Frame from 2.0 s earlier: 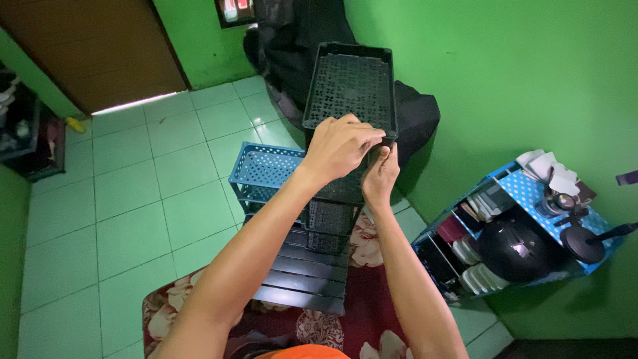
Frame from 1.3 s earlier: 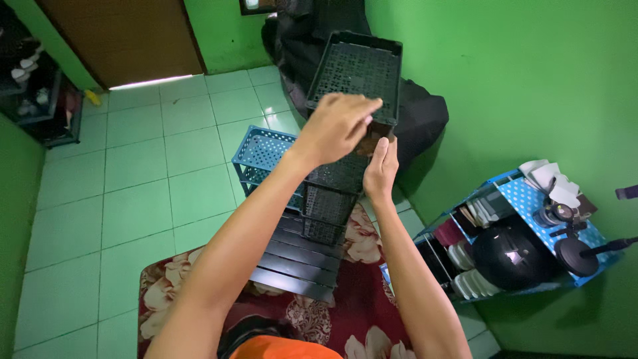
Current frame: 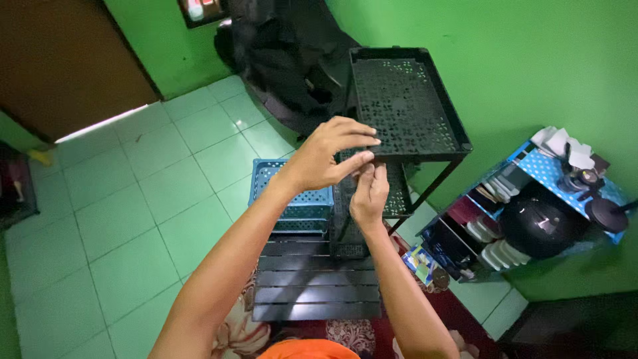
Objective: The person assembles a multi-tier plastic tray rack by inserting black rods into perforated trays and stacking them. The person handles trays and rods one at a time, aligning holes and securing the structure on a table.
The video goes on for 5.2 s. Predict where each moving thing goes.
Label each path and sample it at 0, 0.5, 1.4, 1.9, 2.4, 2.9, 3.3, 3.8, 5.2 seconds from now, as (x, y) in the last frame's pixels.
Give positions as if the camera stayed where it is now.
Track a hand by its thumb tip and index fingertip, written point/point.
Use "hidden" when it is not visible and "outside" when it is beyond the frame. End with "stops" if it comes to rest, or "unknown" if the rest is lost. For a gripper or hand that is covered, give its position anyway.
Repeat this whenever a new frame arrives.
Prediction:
black perforated tray with hooks: (404, 104) (402, 110) (398, 108) (400, 107) (402, 107) (395, 103) (395, 103) (394, 102) (390, 104)
black rod: (350, 209) (347, 213) (346, 216) (345, 216) (343, 218) (348, 197) (360, 201) (356, 201) (367, 195)
left hand: (366, 160)/(374, 145) (370, 172)/(381, 155) (371, 168)/(380, 153) (373, 172)/(383, 158) (373, 173)/(386, 157) (372, 164)/(379, 152) (371, 164)/(377, 153) (370, 164)/(374, 152) (353, 148)/(352, 144)
right hand: (368, 163)/(361, 151) (374, 169)/(368, 162) (373, 173)/(373, 157) (372, 171)/(371, 158) (368, 170)/(374, 156) (342, 191)/(342, 181) (343, 220)/(347, 212) (345, 223)/(348, 213) (456, 91)/(425, 108)

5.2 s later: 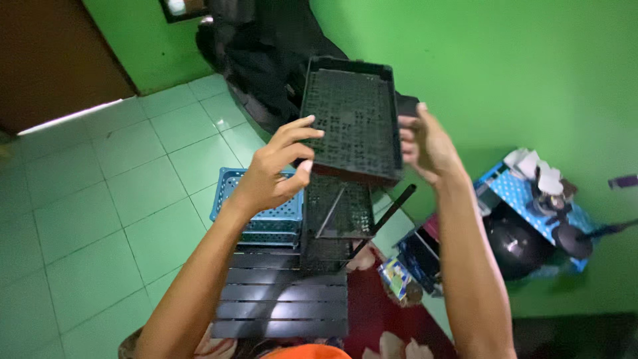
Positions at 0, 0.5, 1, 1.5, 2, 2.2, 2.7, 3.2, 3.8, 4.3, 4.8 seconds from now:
black perforated tray with hooks: (351, 120) (342, 126) (351, 129) (338, 129) (331, 119) (305, 121) (189, 151) (192, 165) (222, 178) (220, 189) (218, 209)
black rod: hidden hidden hidden hidden hidden hidden (249, 132) (244, 133) (269, 144) (281, 121) (271, 130)
black rod: hidden hidden hidden hidden (378, 95) (373, 95) (266, 84) (262, 89) (293, 98) (271, 82) (221, 98)
left hand: (308, 166)/(307, 161) (291, 143)/(290, 120) (301, 160)/(309, 126) (299, 159)/(307, 123) (291, 156)/(297, 114) (252, 177)/(256, 129) (178, 237)/(166, 188) (187, 243)/(174, 199) (220, 238)/(233, 228) (232, 239)/(234, 223) (192, 234)/(196, 196)
right hand: (419, 108)/(390, 123) (385, 109)/(370, 117) (399, 110)/(383, 110) (377, 88)/(377, 76) (379, 78)/(377, 66) (393, 74)/(388, 65) (347, 207)/(332, 203) (255, 176)/(247, 176) (238, 174)/(220, 185) (242, 173)/(229, 175) (249, 186)/(254, 193)

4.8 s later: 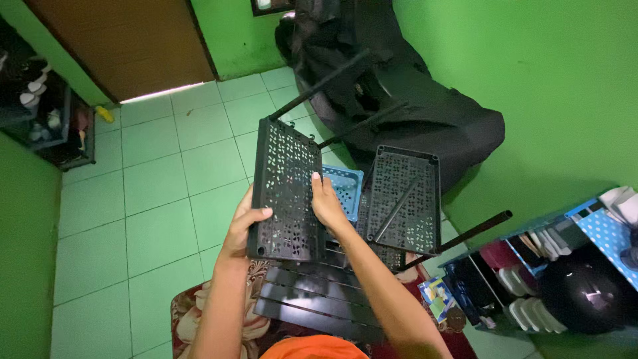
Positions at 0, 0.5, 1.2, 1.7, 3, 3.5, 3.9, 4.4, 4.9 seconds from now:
black perforated tray with hooks: (287, 191) (295, 201) (306, 207) (304, 217) (258, 214) (251, 154) (258, 110) (272, 86) (282, 88)
black rod: (364, 124) (373, 138) (389, 145) (382, 156) (376, 184) (363, 183) (359, 177) (344, 168) (348, 156)
black rod: (319, 85) (336, 109) (330, 103) (328, 110) (350, 115) (347, 116) (350, 126) (345, 151) (333, 161)
left hand: (268, 211)/(275, 175) (272, 232)/(276, 190) (279, 214)/(283, 185) (281, 214)/(282, 179) (245, 209)/(260, 197) (262, 192)/(287, 176) (299, 179)/(294, 165) (288, 144)/(286, 129) (283, 133)/(285, 131)
right hand: (317, 175)/(317, 183) (382, 118)/(378, 135) (403, 124)/(395, 138) (397, 122)/(397, 150) (409, 161)/(388, 175) (395, 161)/(378, 168) (391, 152)/(378, 168) (377, 155)/(383, 151) (346, 161)/(379, 158)

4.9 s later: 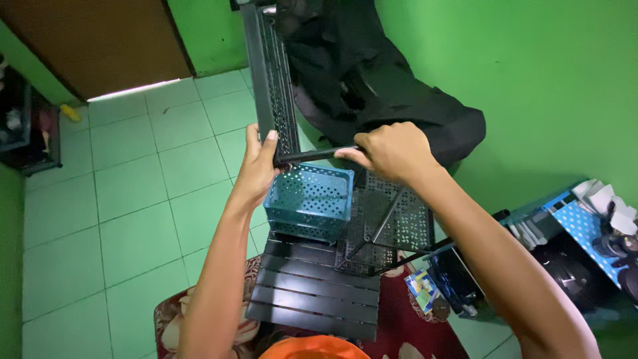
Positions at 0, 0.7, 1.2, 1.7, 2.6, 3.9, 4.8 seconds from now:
black perforated tray with hooks: (271, 85) (268, 99) (273, 97) (240, 108) (244, 118) (258, 114) (261, 150)
black rod: (339, 153) (335, 160) (337, 155) (358, 177) (400, 184) hidden hidden
black rod: (324, 158) (317, 166) (316, 167) (342, 131) (343, 148) (350, 155) (316, 167)
left hand: (273, 131)/(274, 128) (270, 139)/(271, 134) (276, 137)/(276, 132) (236, 144)/(236, 138) (240, 160)/(241, 151) (225, 153)/(254, 138) (251, 153)/(251, 135)
right hand: (337, 157)/(369, 154) (336, 163)/(350, 158) (325, 163)/(334, 151) (357, 192)/(351, 172) (386, 192)/(406, 182) (363, 145)/(359, 144) (364, 158)/(362, 154)

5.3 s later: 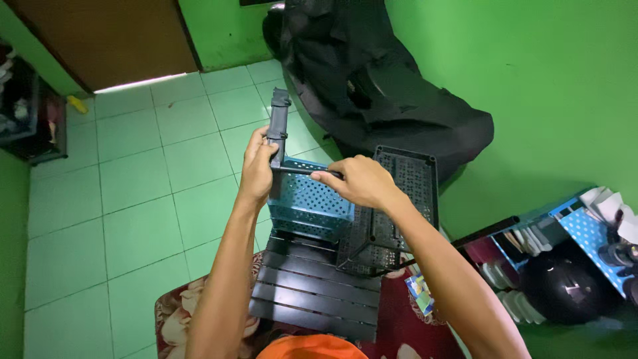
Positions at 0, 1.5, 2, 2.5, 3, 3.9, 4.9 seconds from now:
black perforated tray with hooks: (278, 140) (297, 158) (298, 158) (303, 154) (326, 148) (312, 178) (305, 176)
black rod: (327, 174) (335, 178) (363, 170) (391, 195) (374, 193) stops
left hand: (273, 145)/(278, 129) (289, 152)/(297, 139) (293, 158)/(300, 142) (296, 164)/(304, 148) (318, 175)/(325, 157) (289, 214)/(311, 203) (323, 202)/(320, 182)
right hand: (313, 177)/(330, 182) (310, 180)/(316, 173) (334, 190)/(328, 176) (393, 225)/(386, 201) (393, 234)/(395, 217) (385, 232)/(400, 211) (397, 240)/(404, 234)

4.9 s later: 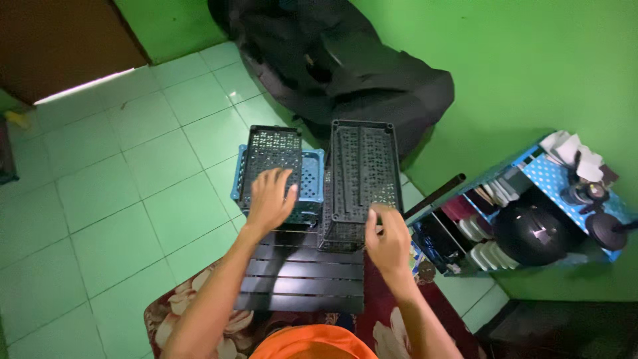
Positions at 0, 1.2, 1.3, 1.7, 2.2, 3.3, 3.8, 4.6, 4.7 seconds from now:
black tiered tray rack: (364, 176) (377, 177) stops
black rod: (434, 197) (438, 198) (445, 199) (448, 198) (438, 186) (379, 169) (358, 169) stops
left hand: (294, 189)/(289, 169) (338, 188)/(330, 167) (337, 189)/(330, 169) (337, 191)/(330, 171) (341, 188)/(334, 167) (337, 189)/(332, 180) (341, 191)/(332, 181) (339, 228)/(325, 200) (343, 233)/(329, 197)
right hand: (373, 216)/(379, 208) (420, 197)/(420, 200) (420, 202)/(428, 196) (426, 204)/(435, 197) (419, 208)/(430, 197) (379, 183)/(388, 176) (427, 195)/(427, 192) (394, 230)/(395, 229) (395, 230)/(394, 227)

